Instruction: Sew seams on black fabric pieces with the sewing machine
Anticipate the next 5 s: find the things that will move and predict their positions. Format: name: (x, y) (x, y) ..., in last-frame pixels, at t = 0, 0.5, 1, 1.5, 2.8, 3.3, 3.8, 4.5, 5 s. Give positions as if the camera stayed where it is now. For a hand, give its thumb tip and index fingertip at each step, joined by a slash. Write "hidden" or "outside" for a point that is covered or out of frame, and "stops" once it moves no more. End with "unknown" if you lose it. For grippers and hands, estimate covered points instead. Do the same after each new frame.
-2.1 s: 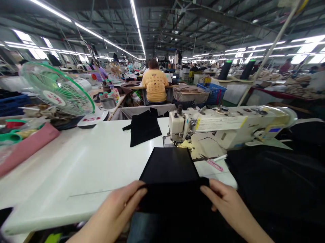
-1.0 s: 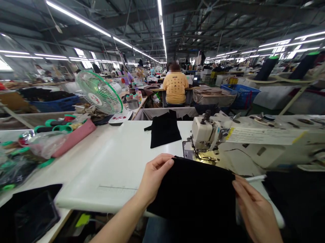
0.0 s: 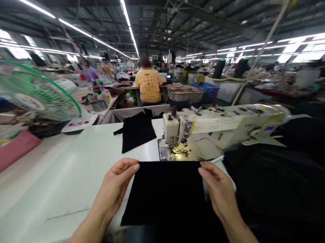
black fabric piece: (167, 194) (171, 195) (154, 197) (157, 186) (152, 142) (147, 145) stops
black fabric piece: (277, 186) (277, 186) (277, 186) (277, 186) (269, 171) (239, 197) (193, 207) hidden (189, 236)
left hand: (143, 165)/(138, 164) (145, 167)/(133, 165) (165, 154)/(165, 154) (169, 151)/(169, 149) (169, 156)/(174, 157) (173, 161)/(174, 156) (182, 177)/(183, 157) (164, 148)/(160, 153) unknown
right hand: (201, 168)/(201, 166) (201, 164)/(202, 166) (187, 211)/(183, 214) (192, 201)/(183, 201) (257, 179)/(262, 184) (235, 172)/(231, 175) (201, 187)/(187, 162) (191, 177)/(190, 143) (254, 197)/(233, 174)

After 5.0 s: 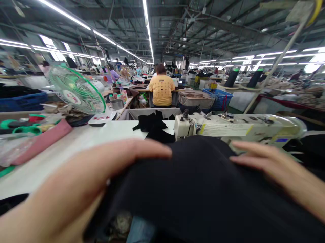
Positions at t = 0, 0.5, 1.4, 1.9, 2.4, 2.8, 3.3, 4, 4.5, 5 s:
black fabric piece: (196, 189) (182, 188) (178, 184) (175, 179) (182, 176) (185, 170) (183, 168) (193, 163) (196, 164) (162, 181)
right hand: (245, 179)/(232, 164) (210, 202)/(211, 218) (203, 173)/(203, 168) unknown

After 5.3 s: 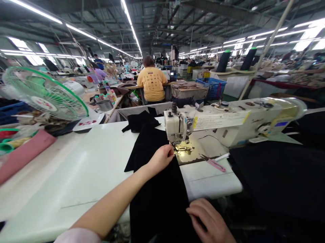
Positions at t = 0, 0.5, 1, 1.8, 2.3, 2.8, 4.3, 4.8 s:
black fabric piece: (160, 197) (156, 184) (153, 165) (153, 142) (148, 137) (140, 130) stops
black fabric piece: (279, 177) (279, 177) (279, 177) (279, 177) (280, 169) (300, 178) hidden (158, 187)
left hand: (171, 155)/(171, 156) (172, 148)/(171, 146) (176, 171)/(176, 167) (170, 153)/(175, 154) (158, 144)/(165, 140) (175, 167)/(175, 161) unknown
right hand: (196, 214)/(187, 215) (192, 198)/(183, 197) (192, 198)/(181, 195) (249, 167)/(254, 166) (253, 170)/(257, 171) (287, 162)/(291, 167) unknown

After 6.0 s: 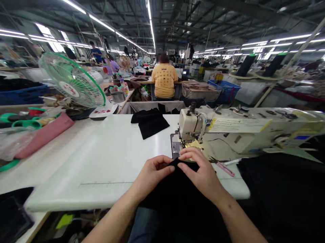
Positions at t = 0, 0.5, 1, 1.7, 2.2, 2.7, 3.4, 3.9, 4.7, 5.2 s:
black fabric piece: (175, 192) (174, 193) (178, 192) (180, 189) (182, 191) (182, 189) (182, 189) (184, 194) (178, 201) (177, 202)
left hand: (178, 168)/(175, 167) (175, 162)/(172, 169) (174, 161)/(175, 166) (165, 173)/(166, 166) (163, 172)/(165, 171) (161, 170)/(166, 169) (162, 170)/(165, 170) (177, 167)/(180, 165) (174, 172)/(175, 176) (175, 174)/(174, 177)
right hand: (180, 164)/(180, 161) (178, 164)/(181, 166) (181, 163)/(185, 165) (185, 160)/(186, 153) (185, 161)/(183, 158) (186, 160)/(183, 158) (186, 157)/(187, 159) (181, 161)/(183, 162) (183, 170)/(182, 167) (180, 168)/(180, 170)

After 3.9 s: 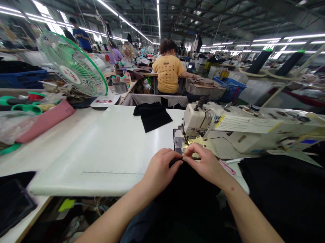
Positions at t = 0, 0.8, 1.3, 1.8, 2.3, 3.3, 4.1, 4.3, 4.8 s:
black fabric piece: (187, 189) (179, 195) (178, 195) (182, 196) (183, 196) (178, 192) (165, 176) stops
left hand: (180, 162)/(184, 160) (177, 167)/(176, 171) (177, 168)/(176, 172) (181, 167)/(179, 169) (180, 166)/(177, 170) (176, 159)/(173, 160) (156, 150)/(148, 147) (154, 149)/(147, 147) (153, 149)/(146, 147)
right hand: (185, 157)/(186, 158) (185, 165)/(184, 162) (182, 163)/(182, 165) (187, 167)/(186, 165) (184, 165)/(184, 166) (184, 167)/(185, 168) (192, 165)/(196, 161) (192, 165)/(196, 165) (192, 165)/(195, 163)

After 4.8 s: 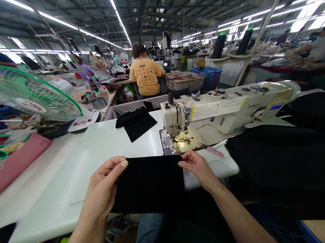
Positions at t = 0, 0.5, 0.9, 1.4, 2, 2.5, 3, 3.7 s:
black fabric piece: (150, 184) (150, 183) (158, 184) (152, 185) (160, 178) (159, 173) (155, 152) (151, 137)
left hand: (129, 162)/(125, 161) (125, 163)/(122, 161) (128, 164)/(124, 162) (153, 141)/(151, 144) (170, 142)/(170, 145) (171, 141)/(170, 141) (174, 168)/(180, 164) (167, 145)/(171, 140)
right hand: (178, 163)/(182, 160) (180, 159)/(181, 158) (184, 155)/(187, 156) (185, 185)/(186, 183) (193, 185)/(186, 188) (192, 184)/(183, 184) (184, 165)/(176, 163) (245, 153)/(251, 153)

